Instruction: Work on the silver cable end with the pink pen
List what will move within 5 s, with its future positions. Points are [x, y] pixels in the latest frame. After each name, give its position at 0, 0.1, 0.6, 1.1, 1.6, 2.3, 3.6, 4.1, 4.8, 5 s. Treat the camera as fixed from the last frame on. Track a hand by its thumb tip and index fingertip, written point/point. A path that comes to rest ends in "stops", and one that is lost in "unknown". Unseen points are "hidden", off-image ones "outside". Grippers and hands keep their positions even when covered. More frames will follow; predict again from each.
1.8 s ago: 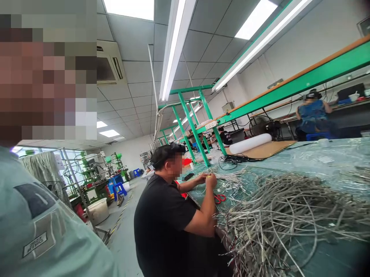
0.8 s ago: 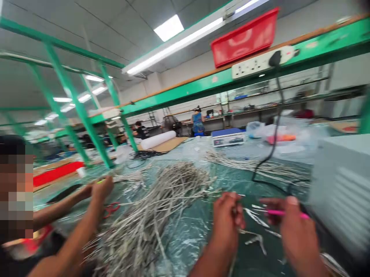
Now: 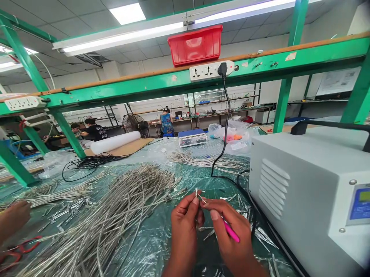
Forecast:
pink pen tool: [223, 222] [223, 223] [222, 222] [222, 221] [221, 222] [219, 218] [216, 221] stops
right hand: [213, 214]/[205, 209] [213, 213]/[204, 209] [212, 209]/[202, 208] [212, 210]/[203, 208] [211, 210]/[202, 212] [210, 211]/[200, 204] [206, 215]/[196, 208] [206, 216]/[196, 209] [205, 216]/[198, 213] [204, 215]/[197, 212]

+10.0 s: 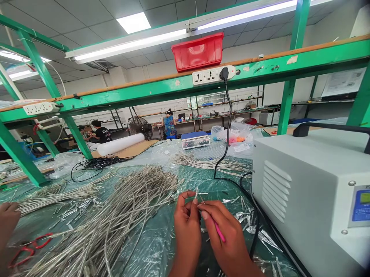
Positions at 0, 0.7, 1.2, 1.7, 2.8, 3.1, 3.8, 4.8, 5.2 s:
pink pen tool: [214, 222] [216, 220] [212, 223] [212, 222] [210, 223] [210, 225] [210, 223] [223, 209] [226, 209]
silver braided cable: [196, 198] [198, 198] [195, 197] [195, 197] [196, 200] [192, 196] [194, 197] [202, 200] [208, 204]
left hand: [199, 199]/[194, 197] [201, 199]/[195, 196] [199, 199]/[196, 195] [199, 199]/[197, 196] [200, 197]/[201, 201] [196, 196]/[199, 200] [196, 198]/[200, 209] [205, 202]/[205, 202] [214, 207]/[213, 211]
right hand: [207, 215]/[197, 210] [209, 213]/[199, 206] [205, 218]/[196, 207] [205, 218]/[196, 207] [203, 221]/[196, 211] [203, 221]/[195, 213] [203, 218]/[195, 211] [214, 202]/[209, 198] [214, 199]/[210, 207]

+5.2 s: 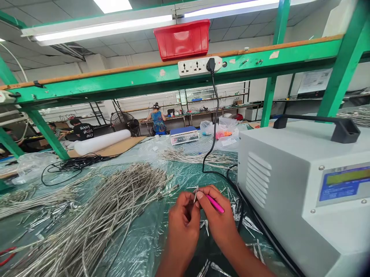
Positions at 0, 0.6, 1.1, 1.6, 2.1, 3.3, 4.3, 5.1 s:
pink pen tool: [212, 202] [220, 198] [215, 224] [214, 222] [214, 222] [213, 221] [209, 206] [201, 218]
silver braided cable: [195, 198] [196, 193] [188, 191] [187, 191] [188, 190] [189, 191] [190, 195] [183, 197]
left hand: [200, 200]/[200, 204] [198, 198]/[198, 204] [189, 196]/[192, 192] [188, 196]/[191, 192] [188, 196]/[192, 192] [191, 197]/[192, 192] [191, 200]/[196, 199] [189, 197]/[182, 193]
right hand: [200, 192]/[197, 201] [207, 187]/[204, 195] [204, 215]/[194, 207] [204, 213]/[193, 208] [203, 212]/[194, 208] [202, 211]/[192, 206] [200, 200]/[194, 191] [190, 211]/[181, 202]

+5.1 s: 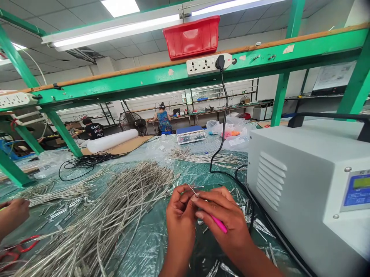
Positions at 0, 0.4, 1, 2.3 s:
pink pen tool: [212, 217] [211, 207] [224, 196] [235, 193]
silver braided cable: [193, 195] [195, 194] [192, 192] [209, 203]
left hand: [199, 195]/[192, 191] [199, 193]/[193, 192] [197, 195]/[189, 201] [206, 194]/[210, 202]
right hand: [200, 210]/[192, 200] [202, 204]/[195, 194] [210, 190]/[208, 187] [217, 185]/[220, 184]

